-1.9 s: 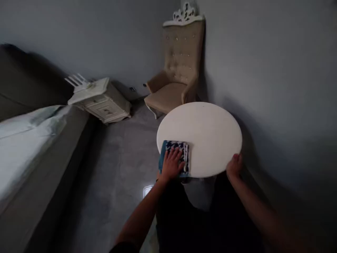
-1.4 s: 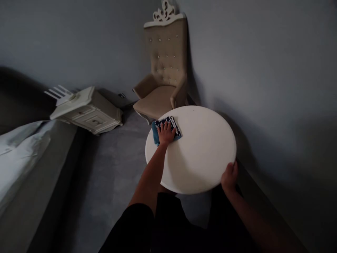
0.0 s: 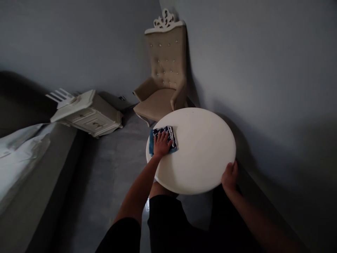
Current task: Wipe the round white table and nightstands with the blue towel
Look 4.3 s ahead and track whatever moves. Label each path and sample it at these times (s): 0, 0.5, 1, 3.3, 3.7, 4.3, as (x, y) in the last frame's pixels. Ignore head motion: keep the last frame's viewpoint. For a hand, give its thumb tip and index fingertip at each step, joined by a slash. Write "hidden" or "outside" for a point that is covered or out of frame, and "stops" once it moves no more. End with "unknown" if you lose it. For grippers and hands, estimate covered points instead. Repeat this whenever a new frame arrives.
blue patterned towel: (163, 141) (193, 128) (188, 157) (189, 112) (214, 122) (210, 179)
left hand: (171, 141)/(168, 133) (202, 129)/(199, 122) (198, 162)/(197, 150) (196, 111)/(192, 106) (225, 125)/(222, 117) (220, 197)/(222, 179)

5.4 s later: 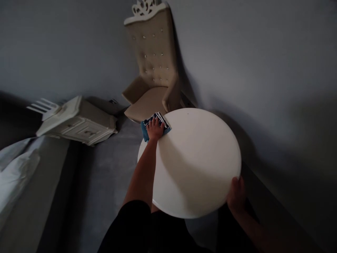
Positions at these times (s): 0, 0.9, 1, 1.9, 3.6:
blue patterned towel: (156, 126) (236, 172) (233, 185) (142, 153) (177, 207)
left hand: (163, 123)/(156, 118) (252, 191)/(253, 174) (248, 207)/(247, 188) (148, 150)/(143, 143) (189, 225)/(190, 204)

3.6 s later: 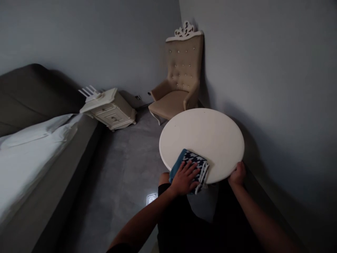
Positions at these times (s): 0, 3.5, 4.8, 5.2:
blue patterned towel: (190, 170) (217, 151) (211, 136) (196, 151)
left hand: (197, 183)/(200, 169) (227, 159)/(227, 147) (220, 141)/(219, 132) (206, 158)/(206, 146)

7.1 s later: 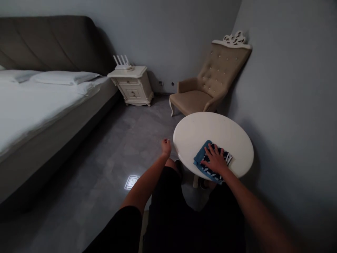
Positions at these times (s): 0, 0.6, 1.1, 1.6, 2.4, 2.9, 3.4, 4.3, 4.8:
blue patterned towel: (213, 162) (198, 161) (181, 140) (184, 119) (219, 128) (244, 133) (229, 141) (196, 158) (185, 127)
left hand: (171, 140)/(170, 138) (169, 164)/(171, 161) (167, 161)/(168, 162) (165, 159)/(166, 160) (166, 158)/(167, 159) (168, 157)/(168, 159) (171, 158)/(171, 160) (172, 158)/(171, 161) (169, 157)/(169, 160)
right hand: (201, 160)/(204, 149) (189, 171)/(188, 154) (171, 146)/(172, 134) (183, 116)/(185, 121) unknown

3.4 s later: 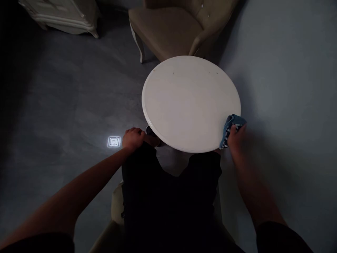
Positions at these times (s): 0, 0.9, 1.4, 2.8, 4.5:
blue patterned towel: (217, 107) (176, 132) (158, 84) (219, 137) (218, 144)

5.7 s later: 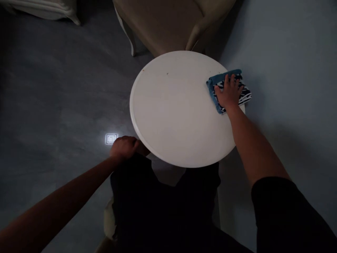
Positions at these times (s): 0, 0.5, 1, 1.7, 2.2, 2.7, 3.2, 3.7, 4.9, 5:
blue patterned towel: (229, 91) (207, 155) (218, 108) (224, 90) (200, 156) (207, 108) (214, 69) (196, 136) (207, 69) (207, 71)
right hand: (216, 85)/(229, 78) (193, 157)/(200, 139) (203, 108)/(212, 95) (211, 85)/(222, 75) (183, 159)/(191, 141) (192, 108)/(199, 92) (202, 62)/(214, 55) (180, 139)/(187, 121) (194, 62)/(204, 52) (192, 66)/(203, 56)

